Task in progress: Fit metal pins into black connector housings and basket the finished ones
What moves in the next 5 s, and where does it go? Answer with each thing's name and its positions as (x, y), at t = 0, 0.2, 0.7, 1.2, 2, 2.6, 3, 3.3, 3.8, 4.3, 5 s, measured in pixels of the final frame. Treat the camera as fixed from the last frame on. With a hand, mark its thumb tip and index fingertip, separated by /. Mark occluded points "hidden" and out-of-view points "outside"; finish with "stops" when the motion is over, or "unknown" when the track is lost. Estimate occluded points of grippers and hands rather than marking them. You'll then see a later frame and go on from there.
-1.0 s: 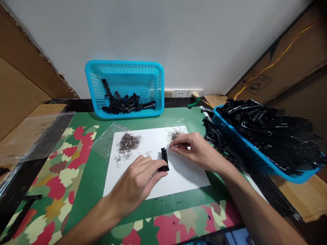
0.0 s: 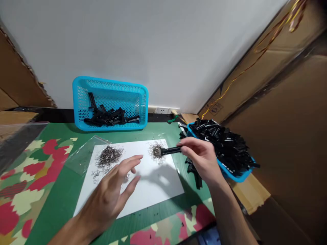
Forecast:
black plastic connector housing: (132, 120) (132, 120) (132, 120) (130, 119) (135, 111) (151, 144) (141, 165) (138, 161) stops
thin metal pick tool: (179, 174) (188, 175) (210, 180) hidden hidden hidden hidden (156, 172) (154, 172) (152, 172) hidden
left hand: (133, 177)/(140, 162) (131, 176)/(141, 168) (126, 179)/(140, 180) (123, 180)/(132, 184) (81, 123)/(93, 124) (156, 140)/(150, 150) (137, 159)/(141, 159) (137, 168)/(142, 166) (141, 171)/(144, 174) (139, 168)/(142, 175) (138, 170)/(138, 178)
right hand: (181, 148)/(179, 147) (213, 155)/(214, 154) (207, 169)/(208, 162) (139, 118)/(139, 116) (140, 113)/(141, 113) (158, 144)/(158, 146) (158, 172)/(161, 173) (158, 175)/(157, 176) (149, 170)/(146, 172) (145, 169)/(141, 172) (140, 169)/(139, 165)

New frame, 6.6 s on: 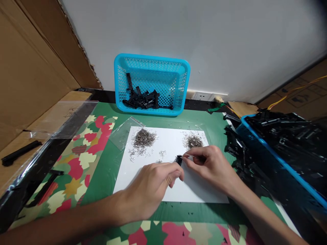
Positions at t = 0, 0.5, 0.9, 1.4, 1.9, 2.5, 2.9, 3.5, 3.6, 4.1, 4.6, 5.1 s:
black plastic connector housing: (178, 162) (177, 161) (178, 162) (178, 162) (178, 162) (178, 165) (190, 194) (183, 173) (179, 161) (178, 160) (162, 142) (169, 146)
thin metal pick tool: (188, 158) (187, 156) (186, 159) (188, 151) (190, 141) (199, 137) hidden hidden hidden hidden hidden hidden
left hand: (176, 172)/(180, 183) (178, 169)/(180, 183) (177, 173)/(182, 185) (173, 174)/(182, 183) (171, 175)/(181, 184) (178, 179)/(183, 190) (188, 222)/(187, 216) (180, 192)/(182, 200) (178, 179)/(182, 188) (177, 171)/(179, 183) (170, 159)/(173, 160) (172, 163)/(174, 169)
right hand: (186, 158)/(186, 166) (186, 157)/(183, 163) (187, 160)/(185, 166) (188, 148)/(183, 146) (182, 146)/(183, 149) (189, 141)/(189, 145) (171, 147)/(166, 149) (175, 148)/(179, 149) (180, 147)/(183, 146) (191, 139)/(192, 139) (180, 163)/(180, 158) (178, 166)/(186, 152)

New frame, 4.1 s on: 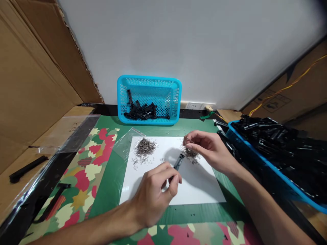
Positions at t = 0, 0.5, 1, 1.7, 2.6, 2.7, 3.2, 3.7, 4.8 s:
black plastic connector housing: (178, 164) (163, 149) (169, 152) (166, 151) (160, 146) (161, 146) (162, 146) (164, 148) (170, 150)
left hand: (177, 174)/(180, 185) (171, 164)/(173, 165) (173, 167)/(175, 172) (169, 165)/(172, 170) (165, 159)/(167, 165) (164, 159)/(168, 164) (168, 160)/(169, 163) (169, 160)/(171, 165) (171, 162)/(170, 146)
right hand: (187, 144)/(188, 145) (180, 166)/(179, 162) (178, 169)/(184, 156) (174, 168)/(178, 160) (169, 165)/(170, 164) (170, 163)/(172, 164) (175, 164)/(171, 168) (175, 162)/(174, 164) (179, 161)/(176, 161)

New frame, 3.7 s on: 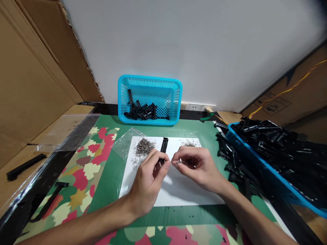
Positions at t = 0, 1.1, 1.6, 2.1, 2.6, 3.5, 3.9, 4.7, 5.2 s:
black plastic connector housing: (163, 148) (170, 151) (169, 151) (167, 150) (174, 154) (177, 163) (173, 167) (170, 170) (176, 162)
thin metal pick tool: hidden (185, 173) (185, 171) (183, 172) (183, 168) (181, 153) (180, 147) (178, 152) (194, 145)
left hand: (169, 161)/(170, 166) (170, 163)/(169, 147) (170, 163)/(169, 147) (169, 160)/(168, 146) (167, 158)/(177, 155) (170, 169)/(172, 166) (168, 169)/(170, 170) (168, 170)/(169, 172) (170, 168)/(171, 166)
right hand: (175, 163)/(173, 165) (178, 162)/(176, 162) (176, 161)/(173, 162) (175, 161)/(170, 164) (176, 160)/(171, 158) (188, 150)/(179, 149) (173, 154)/(176, 158) (171, 157)/(174, 166) (186, 151)/(183, 154)

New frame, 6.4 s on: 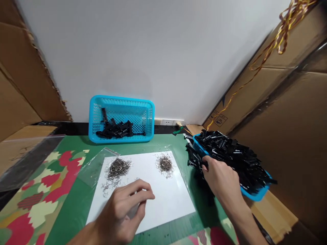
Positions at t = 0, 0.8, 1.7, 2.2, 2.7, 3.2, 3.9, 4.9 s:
black plastic connector housing: (138, 134) hidden (142, 170) (136, 170) (140, 168) (148, 175) (152, 194) (141, 186)
left hand: (141, 200)/(154, 199) (144, 216)/(142, 225) (139, 174)/(144, 178) (137, 168)/(137, 161) (140, 171)/(140, 166) (142, 174)/(142, 174) (145, 185)/(147, 192) (142, 187)/(150, 182)
right hand: (206, 164)/(204, 164) (134, 137)/(136, 131) (161, 158)/(159, 151) (172, 176)/(174, 180) (170, 178)/(170, 181) (161, 174)/(163, 176) (152, 185)/(151, 183) (150, 176)/(154, 188)

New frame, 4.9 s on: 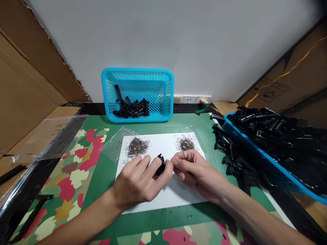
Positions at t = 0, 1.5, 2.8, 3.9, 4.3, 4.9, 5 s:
black plastic connector housing: (160, 165) (170, 162) (171, 165) (170, 164) stops
thin metal pick tool: (183, 154) (179, 163) (180, 166) (183, 167) (182, 167) (180, 166) (180, 158)
left hand: (162, 169)/(171, 165) (170, 172)/(168, 167) stops
right hand: (171, 160)/(176, 172) (183, 162)/(186, 171) (183, 164)/(183, 173) (182, 162)/(184, 171) (182, 161)/(184, 172) (179, 162)/(181, 169) (179, 161)/(179, 164)

